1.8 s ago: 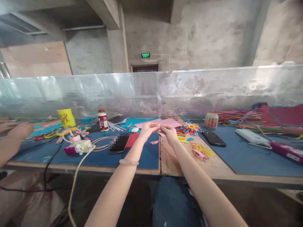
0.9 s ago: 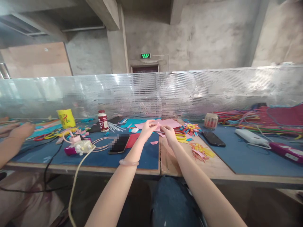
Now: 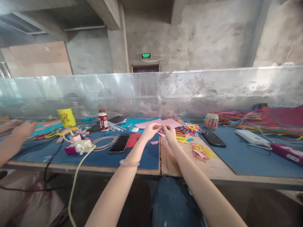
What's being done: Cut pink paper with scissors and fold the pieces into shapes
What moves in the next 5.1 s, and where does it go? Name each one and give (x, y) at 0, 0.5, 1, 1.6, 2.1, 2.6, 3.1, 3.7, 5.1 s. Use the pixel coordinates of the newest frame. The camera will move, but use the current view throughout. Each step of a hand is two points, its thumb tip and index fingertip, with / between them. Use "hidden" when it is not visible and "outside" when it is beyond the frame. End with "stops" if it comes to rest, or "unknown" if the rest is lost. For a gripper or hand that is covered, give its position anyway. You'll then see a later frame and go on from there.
left hand: (162, 128)/(162, 127) (160, 126)/(161, 127) (157, 124)/(156, 125) (158, 125)/(159, 125) (157, 125)/(159, 127) (157, 125)/(159, 127) (159, 126)/(160, 127) (158, 126)/(158, 127) (157, 125)/(158, 125)
right hand: (163, 125)/(161, 128) (165, 124)/(164, 128) (156, 130)/(156, 133) (160, 127)/(159, 126) (161, 127)/(158, 126) (161, 128)/(158, 126) (161, 126)/(160, 128) (160, 127)/(158, 128) (159, 128)/(158, 127)

